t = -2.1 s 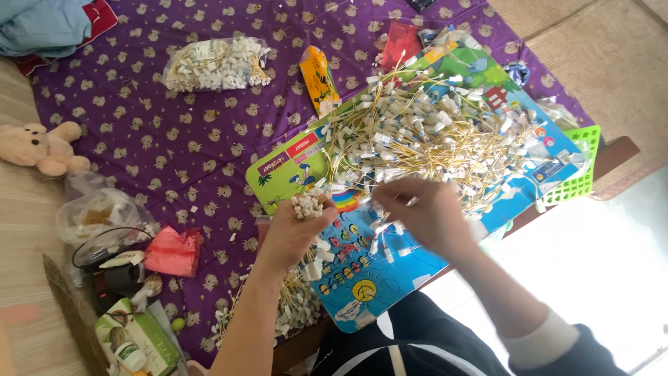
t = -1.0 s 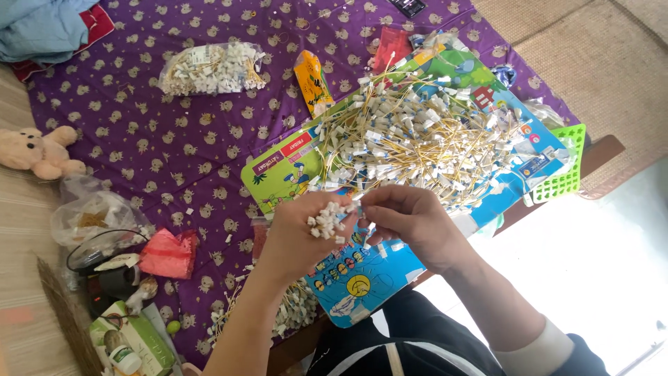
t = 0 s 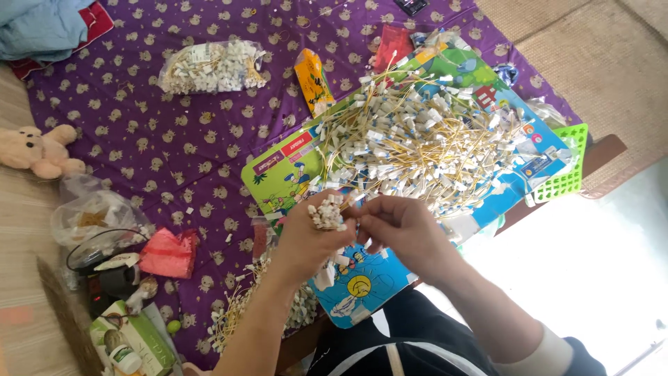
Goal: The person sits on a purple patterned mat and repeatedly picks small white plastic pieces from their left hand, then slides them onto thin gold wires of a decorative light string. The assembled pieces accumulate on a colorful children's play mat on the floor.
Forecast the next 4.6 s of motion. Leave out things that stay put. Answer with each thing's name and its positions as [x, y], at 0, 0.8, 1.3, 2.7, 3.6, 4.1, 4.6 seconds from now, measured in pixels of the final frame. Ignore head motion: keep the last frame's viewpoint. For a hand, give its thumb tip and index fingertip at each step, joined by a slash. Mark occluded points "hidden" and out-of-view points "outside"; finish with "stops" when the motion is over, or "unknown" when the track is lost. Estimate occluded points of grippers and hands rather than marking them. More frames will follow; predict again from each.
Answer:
bundle of gold wires with white connectors: [328, 216] [335, 220] [317, 212] [330, 217] [333, 225] [335, 232] [330, 217]
gold wire with white connectors: hidden [426, 134] [402, 174] [354, 214] [361, 212] [363, 217] [353, 218]
left hand: [359, 224]/[361, 215] [332, 227]/[335, 220] [332, 219]/[328, 221] [344, 194]/[355, 203] [358, 210]/[360, 202] [357, 216]/[362, 206] [355, 226]/[358, 214]
right hand: [359, 220]/[350, 219] [431, 126]/[432, 117] [407, 165]/[402, 162] [358, 208]/[353, 209] [367, 213]/[358, 213] [363, 216]/[358, 219] [358, 222]/[353, 227]

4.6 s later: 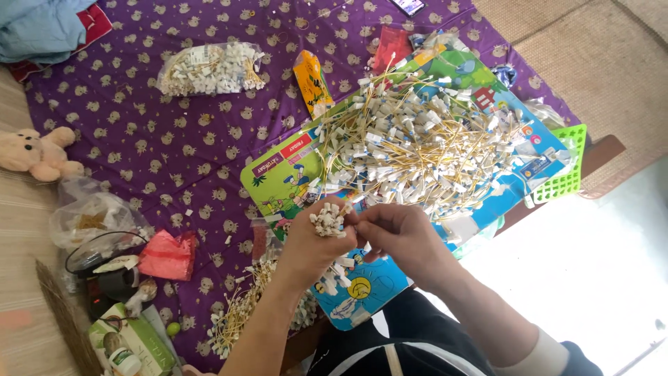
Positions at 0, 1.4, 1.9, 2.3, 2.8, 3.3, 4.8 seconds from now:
bundle of gold wires with white connectors: [329, 221] [302, 197] [334, 229] [330, 225] [340, 231] [333, 214] [327, 214]
gold wire with white connectors: hidden [385, 187] [364, 216] [363, 215] [368, 218] [359, 214] hidden
left hand: [354, 230]/[357, 218] [327, 197]/[326, 196] [355, 210]/[361, 203] [354, 211]/[357, 202] [357, 213]/[367, 206] [361, 222]/[361, 204] [351, 208]/[358, 203]
right hand: [357, 226]/[352, 230] [392, 180]/[386, 181] [363, 209]/[360, 213] [367, 218]/[362, 211] [369, 217]/[363, 221] [366, 217]/[360, 218] [356, 207]/[353, 203]

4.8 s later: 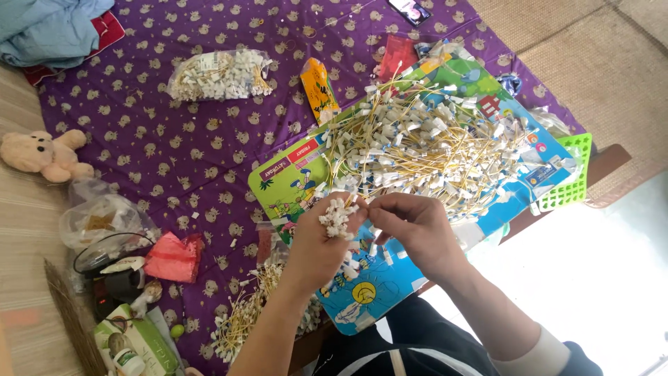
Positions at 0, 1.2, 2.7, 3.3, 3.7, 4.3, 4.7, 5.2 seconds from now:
bundle of gold wires with white connectors: [336, 219] [335, 242] [338, 230] [340, 219] [358, 224] [343, 230] [349, 238] [344, 242]
gold wire with white connectors: [366, 213] [366, 227] hidden hidden hidden hidden hidden hidden
gold wire with white connectors: hidden hidden [393, 176] [364, 215] [372, 220] [370, 218] [371, 223] [367, 224]
left hand: [360, 213]/[367, 209] [363, 230]/[364, 222] [339, 242]/[337, 230] [359, 212]/[364, 222] [355, 224]/[364, 210] [360, 216]/[363, 207] [362, 223]/[372, 213] [359, 223]/[366, 212]
right hand: [365, 213]/[362, 209] [370, 229]/[365, 234] [396, 163]/[398, 162] [363, 215]/[360, 215] [370, 214]/[375, 217] [376, 217]/[369, 218] [370, 218]/[363, 227] [370, 219]/[363, 228]

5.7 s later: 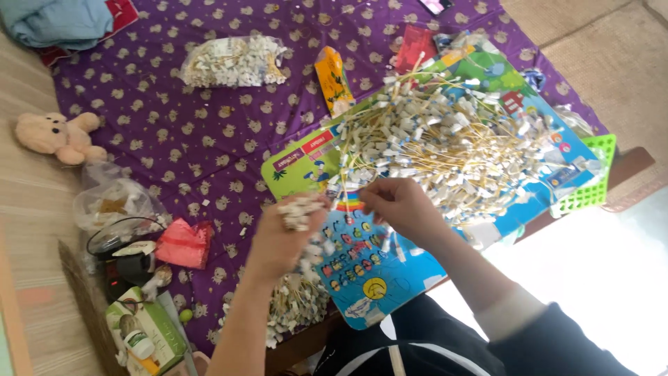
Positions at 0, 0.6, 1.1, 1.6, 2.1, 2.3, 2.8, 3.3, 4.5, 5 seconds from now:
bundle of gold wires with white connectors: [297, 215] [347, 244] [339, 225] [337, 215] [332, 217] [342, 223] [356, 231] [365, 234] [338, 231] [337, 227]
gold wire with white connectors: hidden hidden [429, 195] [407, 220] [383, 232] [365, 230] [380, 225] [391, 222] hidden hidden
left hand: [330, 218]/[328, 212] [354, 252]/[348, 248] [346, 230]/[337, 222] [339, 221]/[338, 217] [342, 226]/[339, 219] [366, 225]/[365, 222] [381, 226]/[379, 216] [392, 227]/[388, 219] [368, 243]/[367, 228] [338, 231]/[339, 239]
right hand: [364, 195]/[361, 200] [382, 200]/[383, 193] [436, 186]/[430, 182] [421, 212]/[415, 210] [391, 222]/[385, 222] [366, 228]/[364, 230] [380, 228]/[374, 229] [396, 225]/[388, 231] [457, 181]/[444, 171] [489, 123]/[480, 122]

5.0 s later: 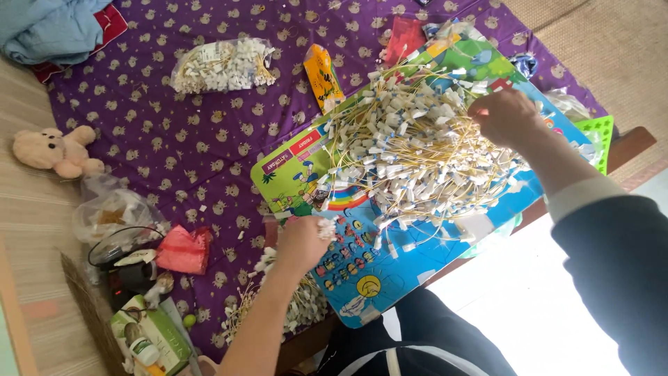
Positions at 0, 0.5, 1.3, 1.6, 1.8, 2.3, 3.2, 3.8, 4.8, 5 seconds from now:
bundle of gold wires with white connectors: [326, 229] [347, 218] [341, 219] [336, 234] [345, 241] [345, 235] [348, 229] [316, 236] [315, 226] [325, 231]
gold wire with white connectors: [472, 118] [430, 168] [362, 221] [362, 221] [371, 226] [373, 224] [370, 223] hidden hidden hidden
gold wire with white connectors: hidden hidden hidden hidden hidden hidden hidden [442, 153] [356, 229] [350, 230]
left hand: [328, 233]/[329, 240] [345, 228]/[339, 219] [366, 218]/[358, 212] [361, 221]/[361, 211] [364, 224]/[372, 216] [366, 223]/[368, 213] [368, 233]/[370, 218] [330, 247]/[320, 250] [339, 236]/[340, 233] [348, 230]/[347, 234]
right hand: [476, 114]/[468, 114] [437, 170]/[429, 165] [365, 219]/[361, 225] [366, 223]/[361, 226] [374, 227]/[371, 227] [377, 228]/[373, 229] [373, 233]/[366, 232] [436, 153]/[442, 152] [361, 232]/[356, 223] [351, 232]/[350, 232]

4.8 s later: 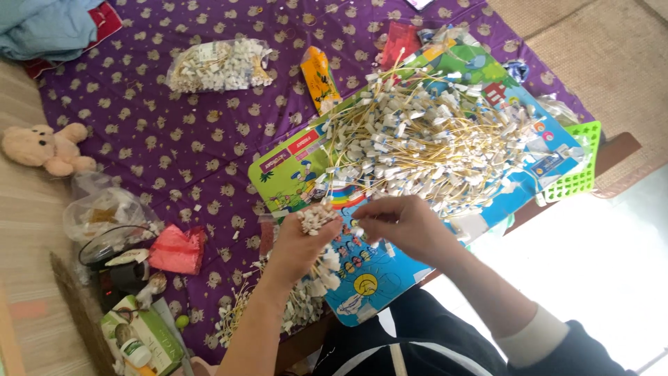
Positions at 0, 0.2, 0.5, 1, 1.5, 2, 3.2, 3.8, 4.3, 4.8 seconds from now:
bundle of gold wires with white connectors: [315, 221] [326, 225] [331, 231] [345, 234] [342, 239] [353, 243] [310, 226] [344, 215] [341, 220] [329, 239]
gold wire with white connectors: hidden hidden hidden hidden hidden hidden [423, 147] [419, 120] [356, 206] [354, 220]
left hand: [339, 231]/[339, 228] [349, 224]/[347, 229] [357, 218]/[357, 213] [366, 226]/[367, 211] [360, 230]/[363, 217] [348, 248]/[364, 218] [329, 225]/[321, 246] [353, 225]/[338, 218] [350, 211]/[352, 205] [351, 220]/[355, 211]
right hand: [362, 226]/[356, 218] [352, 226]/[350, 226] [369, 217]/[357, 222] [374, 232]/[373, 201] [370, 226]/[365, 227] [376, 227]/[370, 231] [421, 146]/[420, 147] [417, 111]/[418, 106] [355, 204]/[356, 214] [362, 218]/[354, 219]

